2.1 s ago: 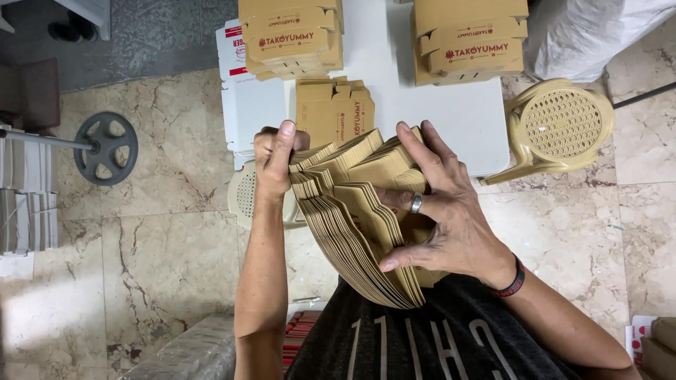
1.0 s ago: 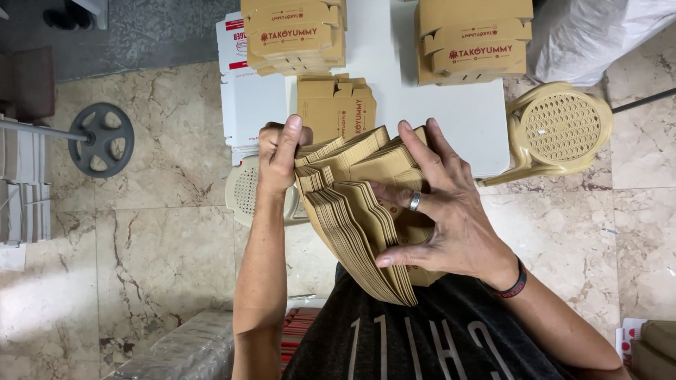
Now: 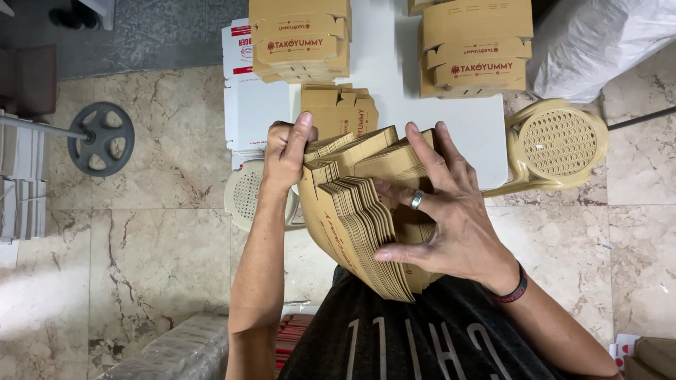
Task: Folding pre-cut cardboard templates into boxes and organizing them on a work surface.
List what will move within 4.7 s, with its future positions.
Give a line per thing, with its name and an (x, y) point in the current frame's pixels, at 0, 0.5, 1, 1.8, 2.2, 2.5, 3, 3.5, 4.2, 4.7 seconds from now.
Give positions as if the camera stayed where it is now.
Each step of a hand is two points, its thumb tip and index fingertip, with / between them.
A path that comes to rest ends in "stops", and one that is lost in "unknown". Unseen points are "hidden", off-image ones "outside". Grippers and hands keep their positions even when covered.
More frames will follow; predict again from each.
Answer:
right hand: (377, 258)/(381, 203) (403, 220)/(395, 159) (372, 250)/(378, 190) (375, 237)/(372, 185) (387, 254)/(372, 182) (378, 260)/(378, 186) (376, 261)/(374, 195) (363, 269)/(365, 190) (376, 230)/(376, 175) (365, 268)/(372, 190)

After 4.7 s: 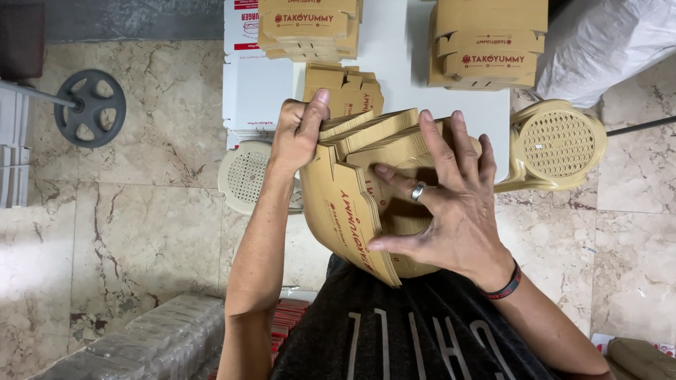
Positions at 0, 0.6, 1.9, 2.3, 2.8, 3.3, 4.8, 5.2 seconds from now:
stack of brown Takoyummy box templates: (370, 195) (375, 197) (393, 197) (444, 174) (449, 174) (450, 157) (456, 154) (456, 154)
left hand: (326, 96)/(307, 136) (326, 97)/(304, 135) (398, 113)/(389, 136) (435, 102)/(431, 125) (392, 136)/(396, 156) (420, 131)/(402, 128) (312, 123)/(310, 109) (316, 124)/(307, 110)
right hand: (370, 251)/(381, 172) (374, 244)/(378, 172) (436, 178)/(463, 134) (481, 152)/(500, 103) (468, 124)/(469, 112) (471, 150)/(463, 142) (369, 132)/(388, 136) (338, 113)/(341, 114)

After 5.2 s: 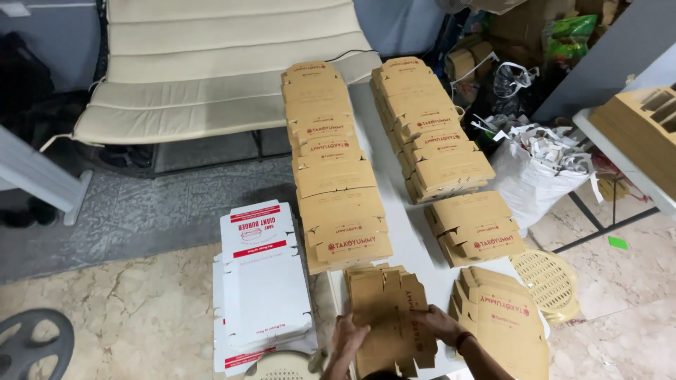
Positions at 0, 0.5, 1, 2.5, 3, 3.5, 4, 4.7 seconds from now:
stack of brown Takoyummy box templates: (391, 322) (379, 316) (401, 317) (467, 352) (466, 375) outside outside outside
left hand: (370, 326)/(351, 312) (370, 321)/(363, 303) (365, 319)/(364, 294) (449, 357)/(424, 351) outside/(392, 362) outside/(354, 364) outside/(350, 364) outside/(337, 362)
right hand: (406, 315)/(400, 313) (393, 324)/(404, 327) (428, 328)/(445, 289) (502, 338)/(517, 358) (533, 366)/(558, 377) outside outside outside

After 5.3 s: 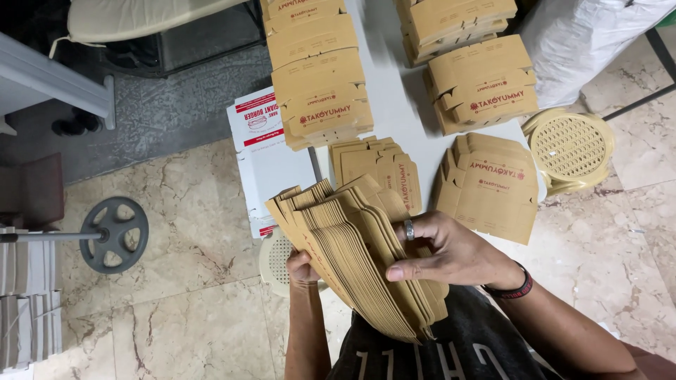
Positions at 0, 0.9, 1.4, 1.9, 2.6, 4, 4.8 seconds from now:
stack of brown Takoyummy box templates: (359, 259) (362, 248) (361, 217) (372, 247) (369, 237) (371, 235) (371, 225)
left hand: (311, 255)/(309, 225) (312, 252)/(308, 217) (315, 229)/(315, 200) (321, 242)/(318, 209) (315, 245)/(304, 209) (316, 247)/(309, 211) (325, 243)/(316, 213)
right hand: (391, 273)/(395, 268) (388, 262)/(408, 259) (381, 228)/(404, 228) (401, 269)/(431, 260) (424, 245)/(404, 215) (406, 258)/(401, 224) (402, 231)/(389, 203)

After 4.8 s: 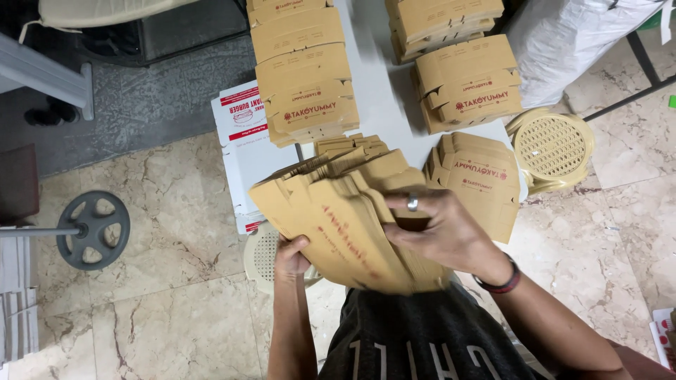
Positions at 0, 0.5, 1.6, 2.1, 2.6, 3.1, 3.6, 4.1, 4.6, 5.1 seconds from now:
stack of brown Takoyummy box templates: (475, 182) (475, 182) (475, 182) (475, 182) (471, 183) (478, 184) (483, 197) (513, 175) (486, 165) (497, 174)
stack of brown Takoyummy box templates: (354, 224) (364, 247) (352, 236) (489, 197) hidden hidden hidden hidden hidden hidden
left hand: (309, 240)/(299, 210) (309, 250)/(300, 222) (324, 245)/(328, 222) (329, 209)/(336, 206) (339, 184)/(312, 171) (448, 187)/(425, 168) (454, 183)/(428, 170) (468, 175)/(432, 146) (455, 183)/(429, 164) (460, 191)/(430, 156)
right hand: (382, 231)/(370, 204) (387, 259)/(373, 222) (383, 237)/(369, 184) (508, 178)/(505, 143) (464, 168)/(466, 141) (501, 193)/(524, 198) (517, 207)/(512, 198) (555, 184)/(547, 164) (512, 181)/(516, 159) (520, 189)/(544, 150)

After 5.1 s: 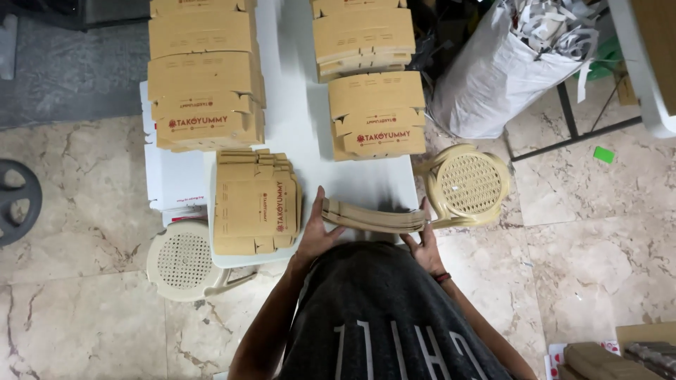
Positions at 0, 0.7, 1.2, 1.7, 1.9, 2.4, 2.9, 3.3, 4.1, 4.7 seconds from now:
stack of brown Takoyummy box templates: (374, 217) (370, 205) (382, 118) (380, 104) (381, 115) (380, 115) (374, 112) stops
stack of brown Takoyummy box templates: (256, 203) (256, 203) (256, 203) (256, 203) (256, 203) (256, 203) (256, 203) (251, 195) (226, 222) (232, 214)
left hand: (345, 227)/(320, 187) (340, 222)/(322, 198) (350, 137)/(337, 129) (349, 97)/(335, 77) (403, 71)/(389, 63) (402, 70)/(376, 88) (302, 183)/(295, 170) (238, 205)/(218, 192) (232, 231)/(242, 230) (224, 220)/(209, 196)
right hand: (399, 234)/(427, 199) (404, 224)/(416, 217) (419, 119)/(432, 122) (467, 93)/(467, 105) (443, 146)/(417, 163) (395, 133)/(379, 149) (370, 223)/(364, 234) (281, 210)/(297, 193) (235, 220)/(250, 214) (283, 226)/(290, 204)

